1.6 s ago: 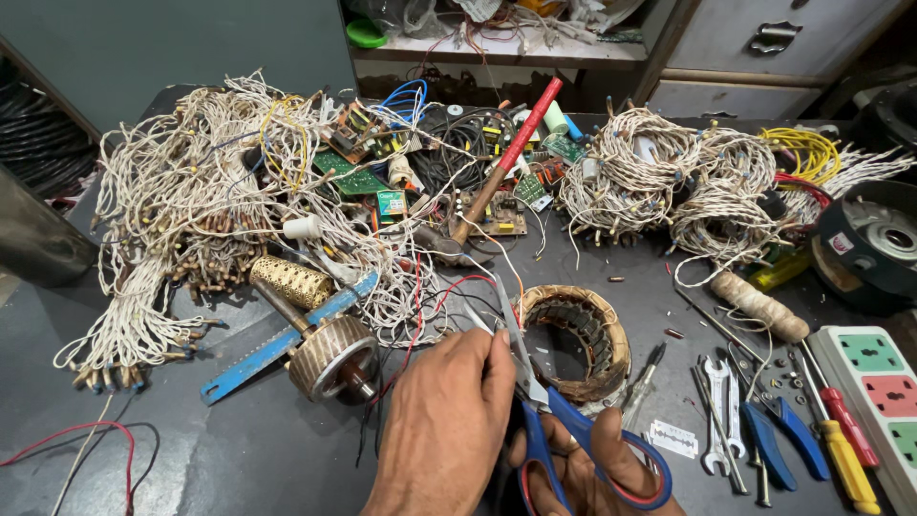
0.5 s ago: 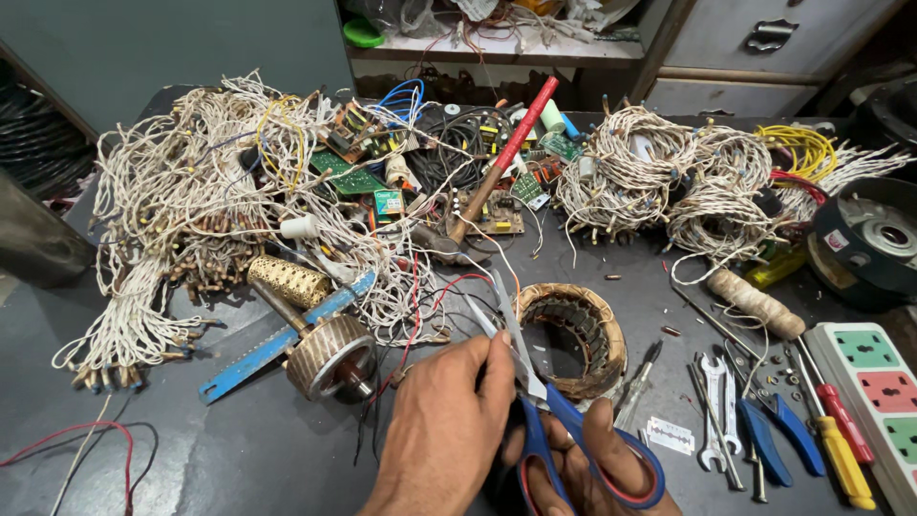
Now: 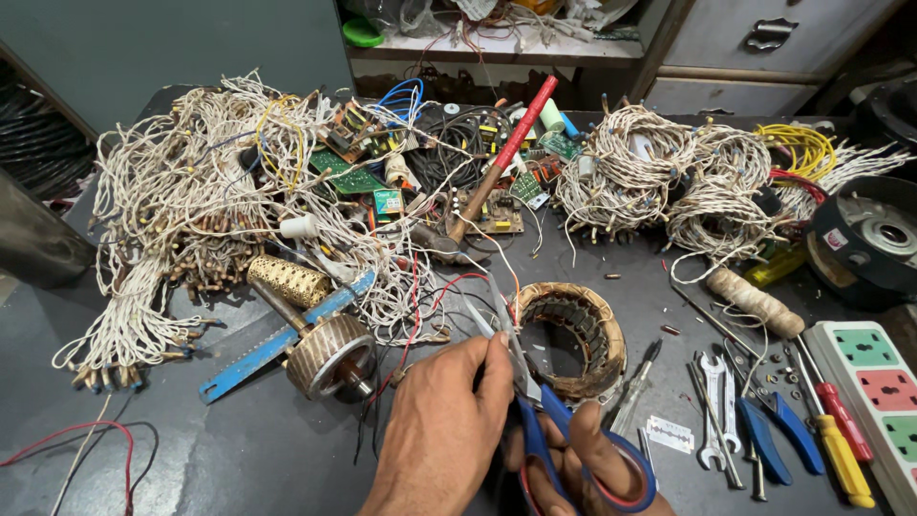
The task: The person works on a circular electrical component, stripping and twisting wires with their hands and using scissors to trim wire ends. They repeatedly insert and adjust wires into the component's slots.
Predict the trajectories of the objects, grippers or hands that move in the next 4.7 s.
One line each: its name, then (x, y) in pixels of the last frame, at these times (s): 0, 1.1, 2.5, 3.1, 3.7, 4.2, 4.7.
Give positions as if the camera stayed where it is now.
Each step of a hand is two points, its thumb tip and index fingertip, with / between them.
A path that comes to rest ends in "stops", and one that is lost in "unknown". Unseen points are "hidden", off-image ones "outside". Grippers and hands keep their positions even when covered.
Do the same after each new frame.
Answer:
left hand: (506, 341)/(493, 369) (506, 343)/(495, 375) (512, 370)/(496, 330) (500, 355)/(486, 356) (501, 341)/(478, 357) stops
right hand: (590, 401)/(511, 469) (577, 393)/(503, 472) (580, 394)/(515, 476) (580, 397)/(514, 478) (581, 384)/(509, 474) (583, 385)/(520, 458) (579, 402)/(518, 474)

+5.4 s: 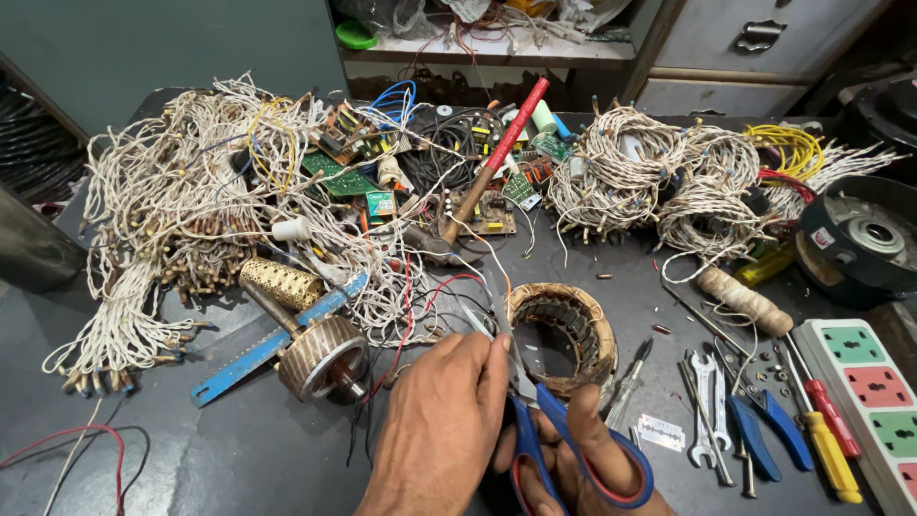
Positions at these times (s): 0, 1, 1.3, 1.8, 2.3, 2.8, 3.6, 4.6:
blue-handled scissors: (536, 401) (534, 394) (539, 395) (585, 384) (771, 352) (711, 361) (725, 377) (725, 377)
left hand: (505, 344)/(487, 364) (507, 341)/(490, 365) (512, 340)/(494, 367) (445, 326)/(430, 335) (502, 356)/(499, 338) (512, 370)/(515, 320) (533, 393)/(543, 372) (443, 325)/(439, 301)
right hand: (585, 387)/(515, 459) (591, 369)/(513, 451) (594, 360)/(523, 445) (680, 345)/(552, 461) (730, 369)/(791, 368) (735, 404)/(754, 375) (579, 414)/(561, 376) (748, 308)/(754, 300)

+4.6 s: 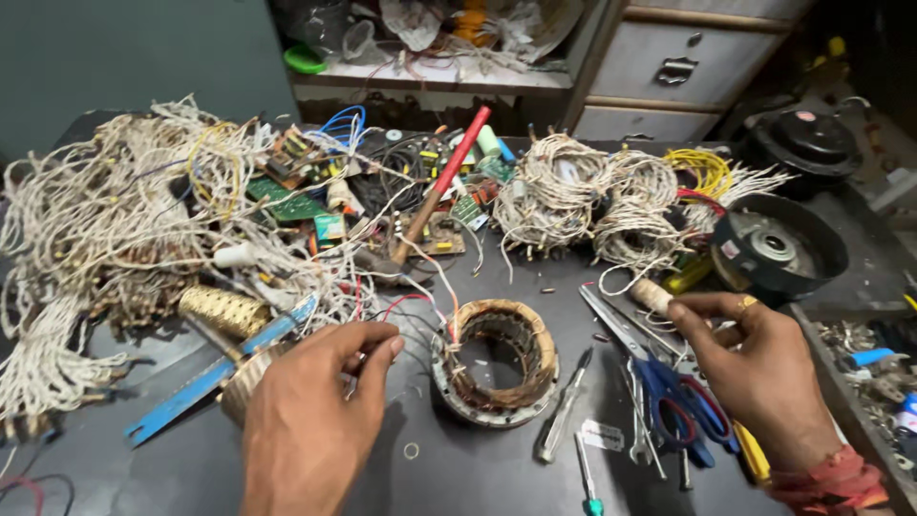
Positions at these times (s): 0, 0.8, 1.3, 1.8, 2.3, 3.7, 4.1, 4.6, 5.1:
blue-handled scissors: (649, 373) (649, 373) (649, 373) (649, 373) (649, 373) (661, 382) (818, 311) (585, 392) (589, 423)
spool of white string: (662, 302) (606, 284) (536, 341) (611, 323) (691, 312) (561, 291) stops
left hand: (394, 345)/(390, 321) (519, 353)/(496, 315) (510, 353)/(519, 348) (464, 348)/(484, 371) (467, 390)/(484, 412) (529, 390)/(554, 407) (526, 368)/(550, 382) (481, 332)/(497, 335) (461, 324)/(462, 339)
right hand: (677, 314)/(682, 306) (624, 328)/(624, 291) (563, 354)/(547, 331) (642, 297)/(595, 330) (721, 278)/(703, 308) (686, 422)/(701, 392) (770, 372)/(760, 346) (600, 375)/(561, 420) (625, 439)/(615, 460)

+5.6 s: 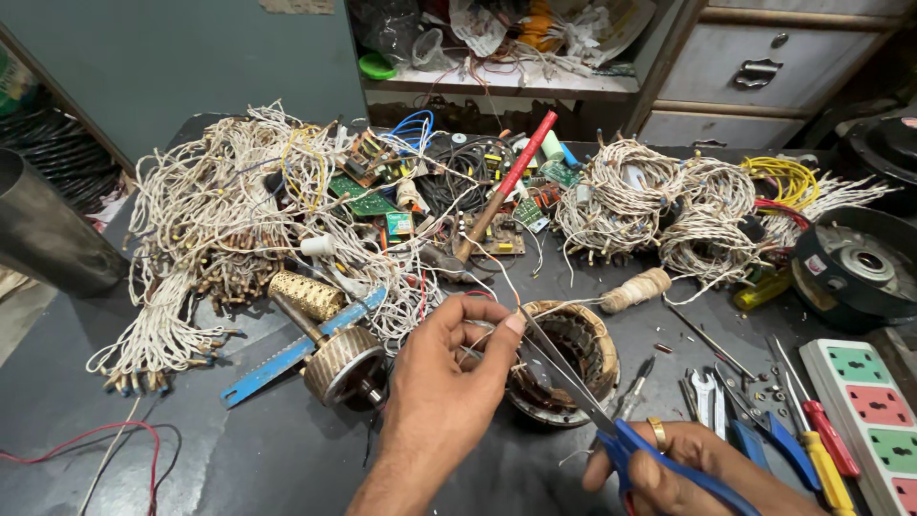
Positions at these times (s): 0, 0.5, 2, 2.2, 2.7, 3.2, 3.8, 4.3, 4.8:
blue-handled scissors: (616, 437) (610, 422) (571, 394) (574, 390) (574, 376) (575, 370) (570, 363) (606, 333) (737, 382)
left hand: (514, 328)/(504, 326) (460, 293)/(502, 317) (515, 333)/(516, 352) (520, 335)/(521, 352) (519, 331)/(520, 349) (523, 325)/(527, 345) (521, 328)/(526, 346) (530, 334)/(534, 347) (525, 318)/(534, 324)
right hand: (630, 459)/(614, 470) (626, 467)/(603, 462) (623, 388)/(541, 457) (627, 369)/(551, 436) (650, 360)/(536, 440) (657, 357)/(542, 433) (645, 347)/(537, 425) (715, 312)/(572, 402) (712, 406)/(753, 387)

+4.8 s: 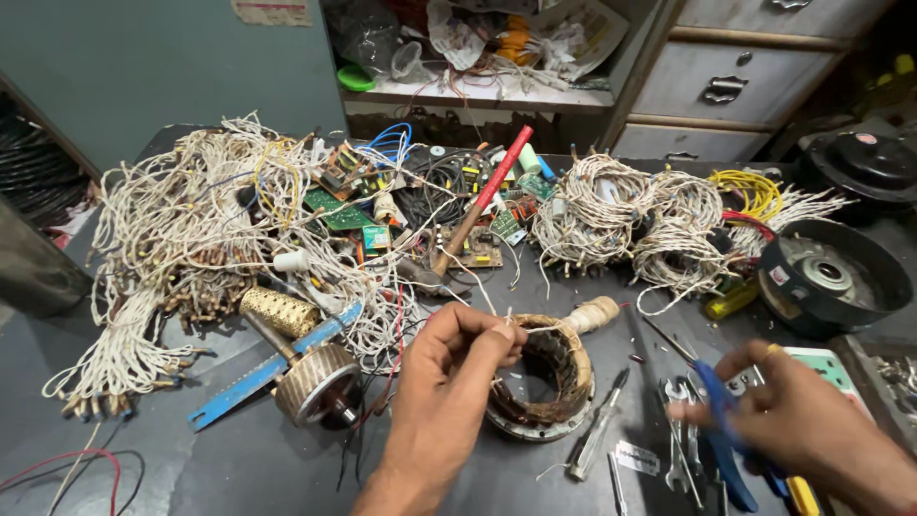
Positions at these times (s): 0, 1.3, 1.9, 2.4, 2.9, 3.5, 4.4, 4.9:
blue-handled scissors: (711, 390) (674, 489) stops
short piece of white string: (509, 320) (517, 345) (539, 395) (535, 366) (531, 358) (515, 367) (532, 373) (529, 367)
left hand: (502, 332)/(511, 337) (509, 359)/(516, 366) (547, 403)/(545, 418) (548, 380)/(545, 382) (537, 371)/(538, 370) (532, 372)/(530, 374) (548, 378)/(553, 364) (544, 371)/(545, 365)
right hand: (687, 414)/(726, 394) (627, 374)/(608, 320) (584, 419)/(552, 387) (595, 371)/(588, 372) (594, 347)/(591, 386) (586, 376)/(573, 363) (582, 364)/(576, 381) (634, 334)/(619, 364)

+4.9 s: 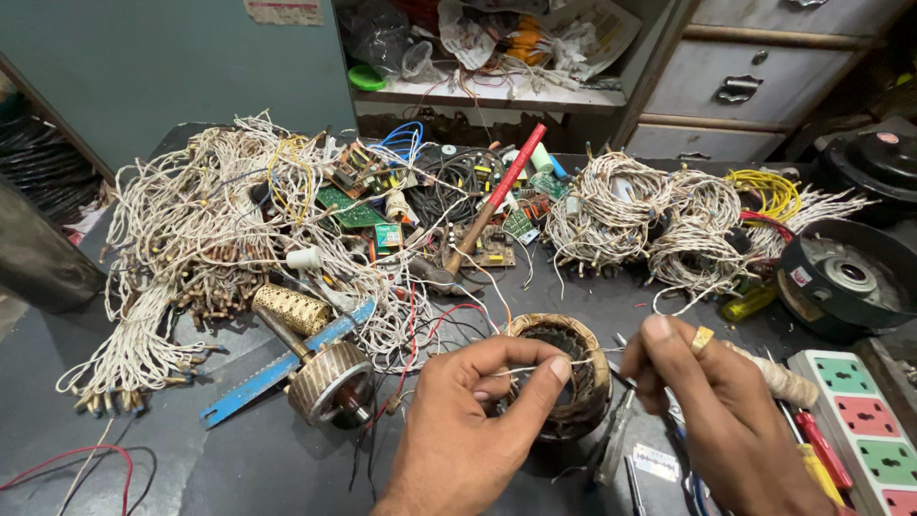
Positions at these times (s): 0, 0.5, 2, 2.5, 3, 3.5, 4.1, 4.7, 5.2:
circular motor stator with windings: (553, 374) (553, 374) (552, 349) (552, 343) (552, 344) (552, 345) (547, 350) stops
short piece of white string: (545, 367) (549, 375) (527, 398) (542, 381) (542, 383) (544, 380) (541, 387) (530, 400) (527, 402)
left hand: (560, 371)/(560, 365) (571, 382)/(573, 376) (523, 408)/(513, 400) (533, 390)/(523, 394) (536, 386)/(522, 387) (539, 387)/(527, 387) (538, 398)/(533, 376) (548, 404)/(512, 364) (526, 416)/(504, 378)
right hand: (651, 335)/(634, 366) (609, 376)/(598, 373) (557, 415)/(613, 258) (558, 398)/(610, 253) (559, 400)/(604, 255) (562, 404)/(608, 262) (555, 413)/(599, 265) (550, 420)/(599, 266) (544, 426)/(599, 269)

